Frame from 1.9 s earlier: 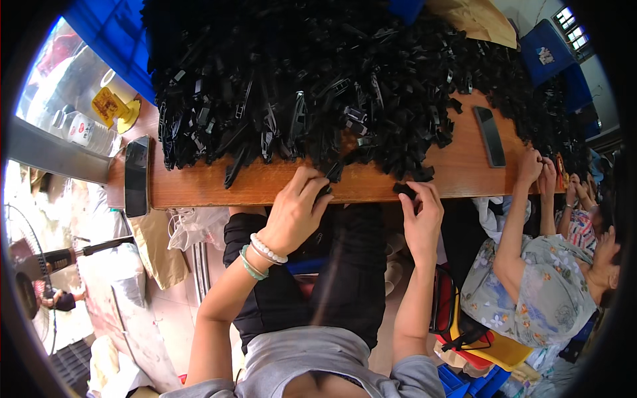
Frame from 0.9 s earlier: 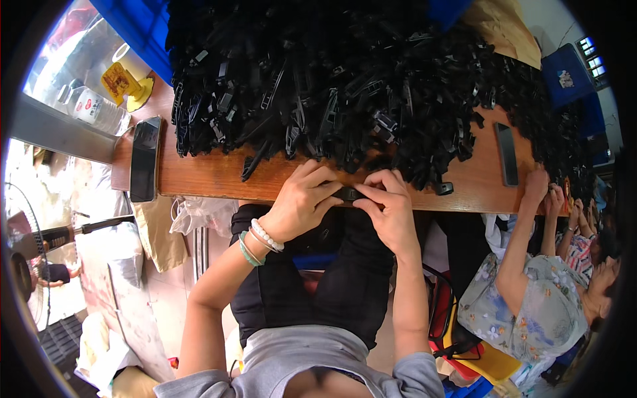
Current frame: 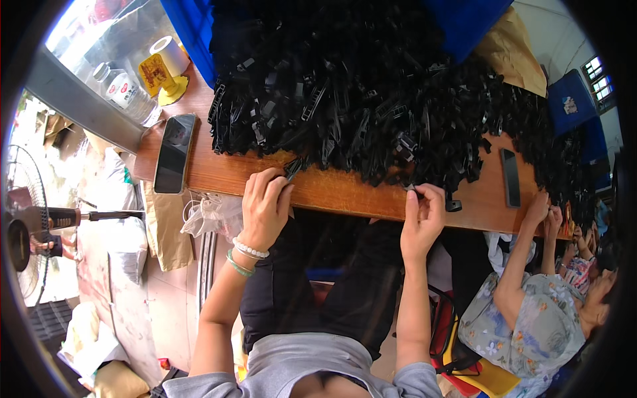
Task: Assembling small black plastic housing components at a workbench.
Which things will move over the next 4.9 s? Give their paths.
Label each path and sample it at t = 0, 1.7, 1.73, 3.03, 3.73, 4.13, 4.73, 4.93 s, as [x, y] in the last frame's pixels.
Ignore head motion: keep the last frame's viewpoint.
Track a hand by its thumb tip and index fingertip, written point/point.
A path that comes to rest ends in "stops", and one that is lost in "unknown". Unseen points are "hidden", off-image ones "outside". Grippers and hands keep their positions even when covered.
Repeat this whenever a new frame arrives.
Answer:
long black plastic housing: hidden hidden hidden [360, 188] [367, 199] [369, 199] [364, 192] hidden
small black plastic clip: hidden [393, 195] [389, 198] [393, 201] [391, 202] [391, 207] [378, 195] hidden
left hand: [283, 184]/[282, 176] [356, 183]/[351, 189] [354, 184]/[349, 191] [345, 192]/[347, 181] [354, 197]/[360, 183] [356, 200]/[359, 186] [357, 198]/[361, 186] [353, 195]/[357, 181]
right hand: [408, 190]/[413, 187] [387, 200]/[392, 193] [382, 205]/[389, 197] [391, 212]/[395, 196] [391, 213]/[396, 197] [386, 213]/[389, 197] [377, 202]/[380, 188] [369, 233]/[369, 219]

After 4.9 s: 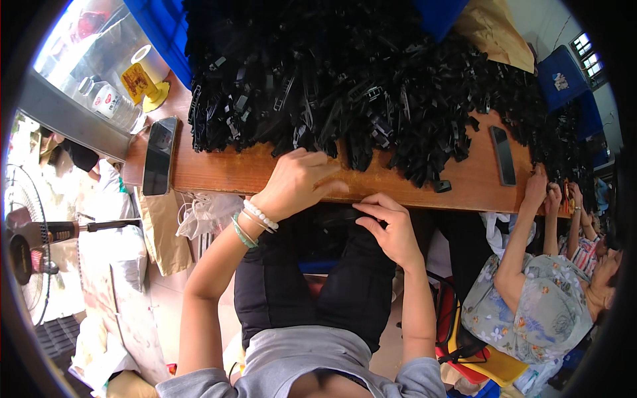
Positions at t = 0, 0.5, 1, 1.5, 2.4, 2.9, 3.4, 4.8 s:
small black plastic clip: hidden [374, 178] [372, 189] [365, 188] hidden hidden hidden hidden
long black plastic housing: hidden [361, 149] [361, 149] [361, 149] [357, 173] [354, 188] [351, 188] hidden
small black plastic clip: hidden hidden hidden hidden [443, 188] [386, 193] [365, 191] hidden
small black plastic clip: hidden hidden hidden hidden hidden [445, 189] [445, 189] [383, 189]
left hand: [336, 181]/[339, 167] [343, 179]/[337, 171] [327, 190]/[328, 176] [329, 192]/[332, 178] [362, 173]/[366, 163] [338, 192]/[340, 179] [343, 196]/[346, 183] [337, 191]/[338, 177]
right hand: [356, 219]/[355, 205] [370, 181]/[378, 177] [367, 198]/[369, 179] [360, 196]/[362, 179] [445, 194]/[450, 177] [380, 202]/[389, 187] [361, 203]/[362, 185] [385, 196]/[391, 183]

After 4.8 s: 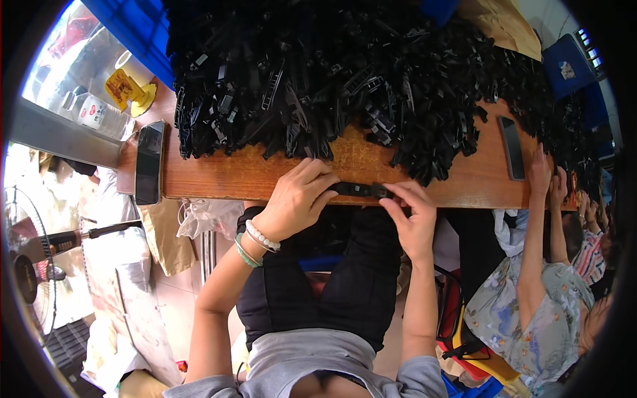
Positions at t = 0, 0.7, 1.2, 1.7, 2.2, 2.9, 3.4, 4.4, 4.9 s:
long black plastic housing: [346, 188] [341, 202] hidden hidden hidden hidden hidden hidden hidden
small black plastic clip: [381, 191] [357, 204] hidden hidden hidden hidden hidden hidden hidden
long black plastic housing: hidden hidden hidden hidden hidden hidden [375, 154] [347, 190] hidden
small black plastic clip: hidden hidden hidden hidden hidden hidden [454, 180] [372, 194] hidden
left hand: [332, 193]/[333, 179] [339, 200]/[343, 186] [376, 147]/[397, 131] [351, 188]/[354, 172] [351, 193]/[357, 178] [363, 145]/[380, 126] [352, 162]/[372, 143] [332, 195]/[336, 180] [342, 177]/[351, 155]
right hand: [385, 197]/[391, 182] [362, 211]/[361, 197] [448, 180]/[448, 173] [449, 178]/[452, 171] [386, 200]/[388, 183] [436, 182]/[438, 177] [450, 192]/[455, 188] [372, 204]/[372, 185] [380, 209]/[379, 200]

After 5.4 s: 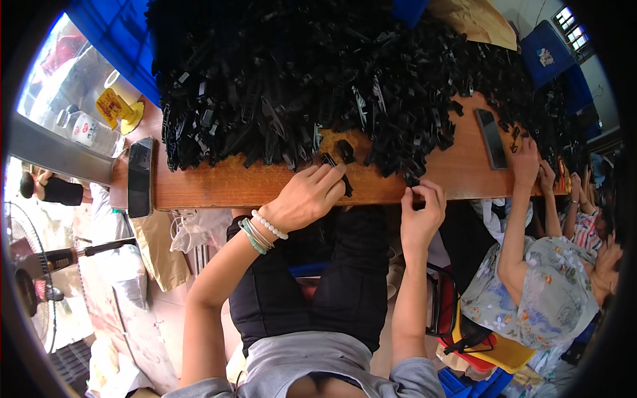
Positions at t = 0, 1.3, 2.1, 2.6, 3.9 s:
long black plastic housing: [338, 175] [328, 194] hidden hidden hidden
small black plastic clip: [412, 181] [341, 196] hidden hidden hidden
long black plastic housing: hidden hidden [293, 167] [300, 200] [321, 192]
small black plastic clip: [345, 150] [345, 150] [354, 171] [375, 191] [343, 189]
left hand: [330, 191]/[334, 185] [324, 205]/[327, 184] [290, 197]/[298, 184] [283, 215]/[296, 203] [308, 198]/[316, 184]
right hand: [407, 188]/[413, 187] [341, 204]/[341, 186] [347, 176]/[348, 160] [372, 197]/[379, 183] [345, 200]/[343, 183]

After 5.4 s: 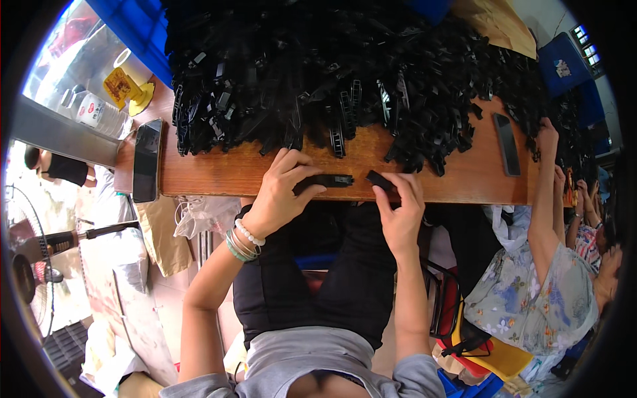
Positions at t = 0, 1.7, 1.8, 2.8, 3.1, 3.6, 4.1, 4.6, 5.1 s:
small black plastic clip: hidden [420, 165] [420, 164] [374, 180] [364, 181] hidden hidden hidden hidden
long black plastic housing: [337, 139] [337, 139] [337, 139] [337, 139] [337, 139] [343, 149] [349, 159] [350, 167] hidden
small black plastic clip: hidden hidden hidden hidden hidden [416, 173] [401, 175] [372, 175] hidden
left hand: [320, 186]/[318, 170] [336, 173]/[334, 158] [335, 173]/[334, 158] [336, 182]/[339, 165] [343, 188]/[346, 171] [344, 152]/[359, 136] [340, 170]/[335, 156] [337, 180]/[340, 165] [342, 143]/[354, 127]
right hand: [377, 187]/[384, 172] [419, 172]/[424, 158] [422, 172]/[425, 158] [369, 189]/[371, 171] [361, 190]/[363, 175] [413, 176]/[421, 172] [399, 180]/[397, 162] [371, 184]/[371, 166] [369, 205]/[363, 194]

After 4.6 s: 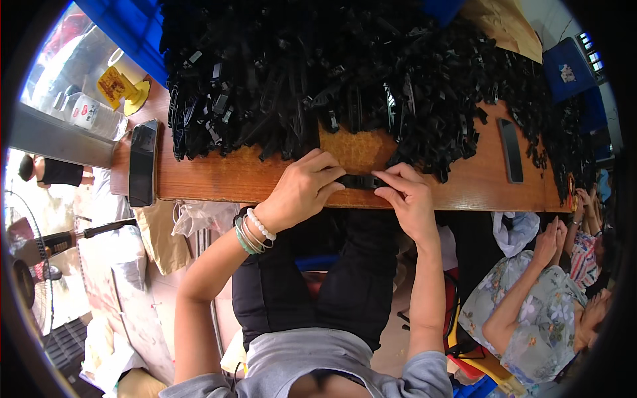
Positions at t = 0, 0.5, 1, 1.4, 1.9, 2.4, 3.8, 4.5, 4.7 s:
long black plastic housing: hidden hidden [351, 166] [355, 182] [355, 184] hidden hidden hidden hidden
small black plastic clip: hidden hidden [431, 178] [397, 189] [371, 186] hidden hidden hidden hidden
small black plastic clip: hidden hidden hidden hidden hidden hidden [516, 158] [383, 192] [379, 197]
left hand: [339, 187]/[342, 172] [345, 149]/[358, 132] [351, 192]/[360, 178] [340, 182]/[341, 167] [347, 189]/[351, 174] [380, 129]/[371, 114] [340, 193]/[339, 179] stops
right hand: [373, 192]/[374, 172] [371, 213]/[365, 202] [423, 182]/[433, 171] [387, 195]/[396, 180] [367, 195]/[372, 179] [414, 171]/[418, 162] [524, 157]/[519, 149] [385, 201]/[385, 182] [378, 208]/[383, 189]

